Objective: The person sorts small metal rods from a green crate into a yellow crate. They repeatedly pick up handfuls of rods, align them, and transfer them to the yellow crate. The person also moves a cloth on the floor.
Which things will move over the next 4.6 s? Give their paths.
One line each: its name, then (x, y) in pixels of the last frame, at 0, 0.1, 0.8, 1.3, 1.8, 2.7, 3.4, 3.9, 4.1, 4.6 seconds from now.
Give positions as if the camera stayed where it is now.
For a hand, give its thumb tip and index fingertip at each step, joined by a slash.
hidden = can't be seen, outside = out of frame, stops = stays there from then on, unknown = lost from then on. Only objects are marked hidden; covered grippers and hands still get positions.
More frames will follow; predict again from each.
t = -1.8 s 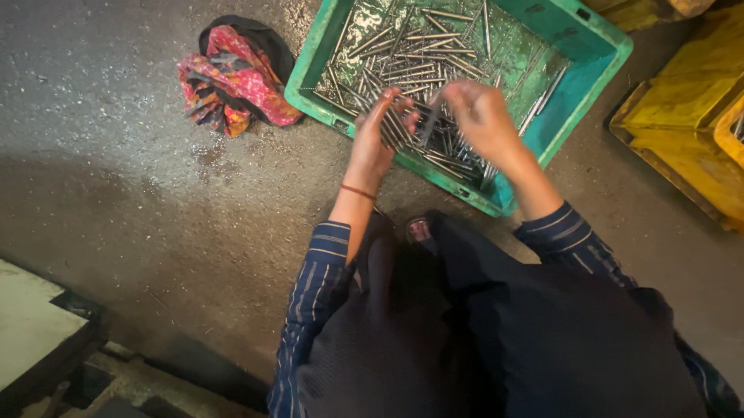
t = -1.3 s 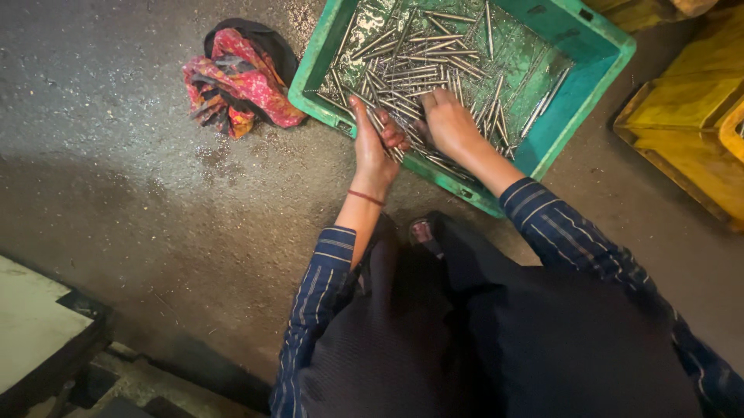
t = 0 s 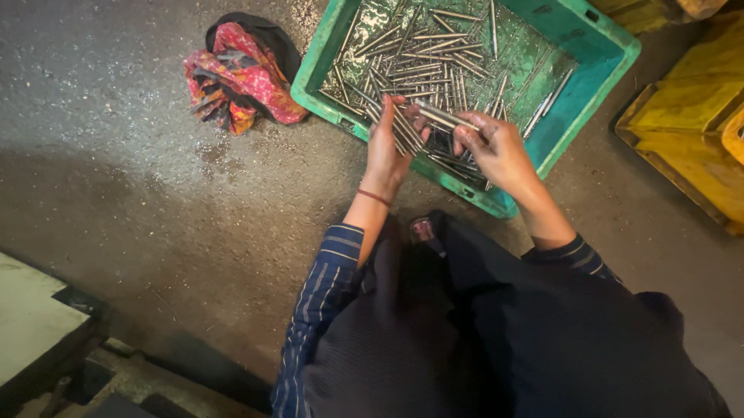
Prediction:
large bundle of metal rods: (399, 128) (401, 126) (393, 129) (392, 135) (396, 136) (397, 139) (399, 151) (401, 153) (399, 150) (396, 144)
small handful of metal rods: hidden hidden hidden hidden hidden hidden (454, 40) (452, 36) (480, 26) (540, 76)
left hand: (384, 100)/(403, 102) (379, 101)/(407, 102) (398, 106)/(403, 111) (389, 108)/(397, 112) (387, 108)/(398, 114) (402, 119)/(408, 115) (404, 131)/(412, 126) (407, 131)/(415, 127) (405, 130)/(413, 126) (401, 122)/(407, 120)
right hand: (454, 132)/(448, 121) (444, 128)/(439, 111) (465, 60)/(469, 52) (444, 42)/(446, 31) (458, 74)/(460, 79) (463, 78)/(473, 74) (463, 58)/(470, 29) (456, 34)/(466, 21) (464, 38)/(471, 25) (534, 72)/(535, 77)

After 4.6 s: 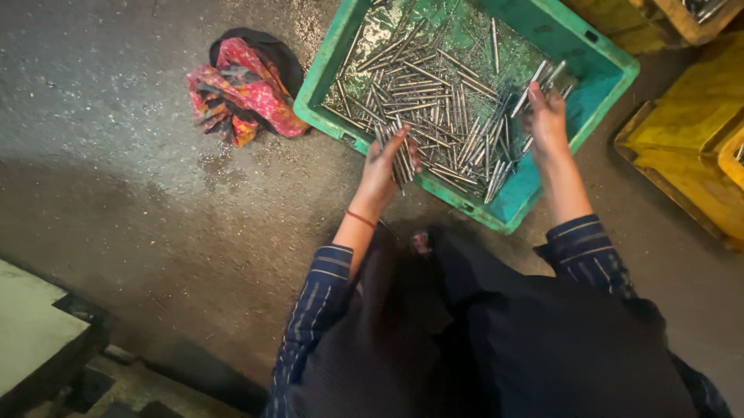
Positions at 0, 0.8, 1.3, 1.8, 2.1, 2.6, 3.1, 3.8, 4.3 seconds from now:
large bundle of metal rods: (396, 153) (388, 147) (390, 153) (395, 155) (399, 155) (411, 167) (414, 165) (402, 160) (404, 162)
small handful of metal rods: (539, 87) (419, 120) hidden hidden hidden hidden hidden hidden hidden
left hand: (401, 133)/(408, 130) (372, 122)/(385, 122) (397, 125)/(396, 129) (402, 129)/(402, 134) (404, 131)/(402, 128) (421, 150)/(407, 137) (425, 146)/(411, 135) (408, 143)/(401, 131) (414, 146)/(403, 133)
right hand: (534, 84)/(535, 89) (402, 137)/(405, 112) (453, 70)/(458, 51) (495, 41)/(514, 35) (506, 66)/(505, 74) (407, 0)/(418, 14) (431, 4)/(444, 15) (425, 49)/(419, 38) unknown

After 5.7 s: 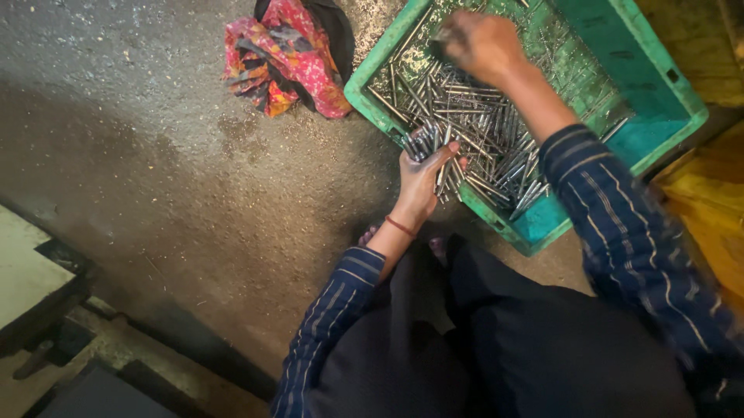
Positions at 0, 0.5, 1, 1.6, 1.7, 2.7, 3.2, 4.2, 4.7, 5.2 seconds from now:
large bundle of metal rods: (435, 158) (436, 162) (434, 161) (432, 160) (432, 161) (430, 154) (420, 143) (405, 140) stops
handful of metal rods: (443, 44) hidden hidden (414, 52) (422, 53) (449, 80) (589, 92) (464, 118) hidden hidden
left hand: (454, 145)/(444, 134) (454, 151)/(447, 139) (453, 151)/(446, 140) (448, 148)/(442, 137) (448, 148)/(442, 137) (447, 139)/(441, 127) (435, 131)/(431, 124) (409, 125)/(411, 108) (412, 122)/(414, 111) (388, 129)/(415, 105)

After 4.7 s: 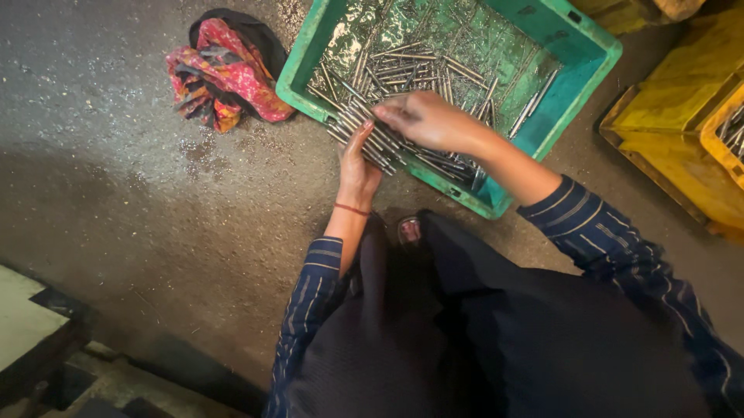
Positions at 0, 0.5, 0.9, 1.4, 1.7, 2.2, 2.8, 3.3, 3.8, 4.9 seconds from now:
handful of metal rods: hidden hidden hidden (432, 177) (479, 163) (444, 139) (462, 153) (439, 156) (486, 144) (500, 106)
left hand: (369, 122)/(370, 112) (346, 131)/(369, 106) (323, 125)/(357, 111) (327, 124)/(373, 105) (320, 123)/(367, 103) (317, 121)/(366, 101) stops
right hand: (378, 115)/(375, 111) (388, 160)/(374, 142) (382, 148)/(362, 148) (425, 164)/(420, 155) (466, 153)/(463, 147) (447, 152)/(446, 147) (457, 160)/(462, 156) (451, 157)/(457, 160) (486, 133)/(482, 139) (493, 119)/(514, 119)

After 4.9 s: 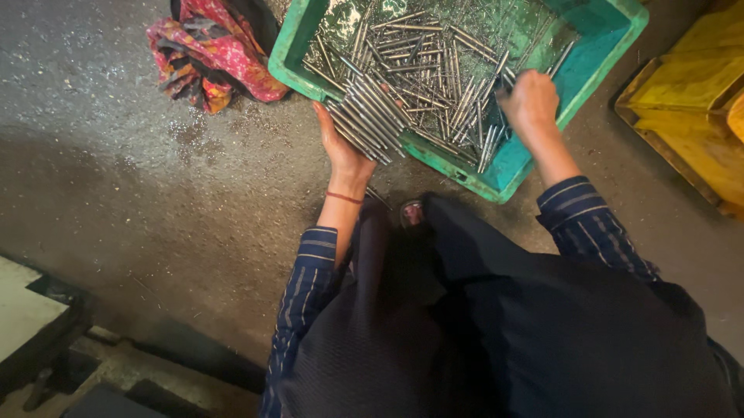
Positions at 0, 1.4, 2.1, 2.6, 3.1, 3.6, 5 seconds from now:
handful of metal rods: (507, 79) (574, 41) (524, 60) (543, 61) (519, 69) (550, 72) (485, 109)
right hand: (499, 94)/(521, 94) (560, 32)/(570, 42) (528, 68)/(536, 60) (534, 42)/(534, 59) (520, 88)/(533, 75) (552, 59)/(541, 68) (477, 123)/(505, 115)

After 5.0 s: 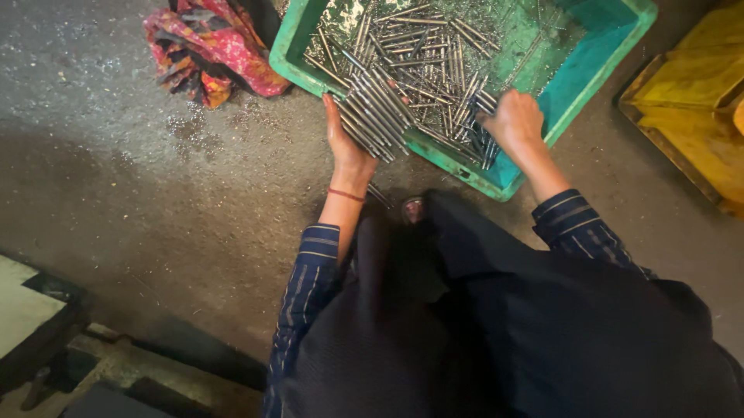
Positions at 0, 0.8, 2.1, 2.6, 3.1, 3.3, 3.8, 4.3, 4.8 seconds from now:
handful of metal rods: (486, 104) (588, 80) (517, 118) (488, 126) (510, 102) (582, 101) (458, 117) (444, 127) (488, 124)
right hand: (478, 118)/(506, 111) (592, 57)/(581, 71) (518, 135)/(543, 125) (482, 142)/(506, 134) (495, 114)/(517, 113) (581, 85)/(567, 94) (454, 138)/(459, 121) (452, 142)/(461, 129) (472, 127)/(468, 122)

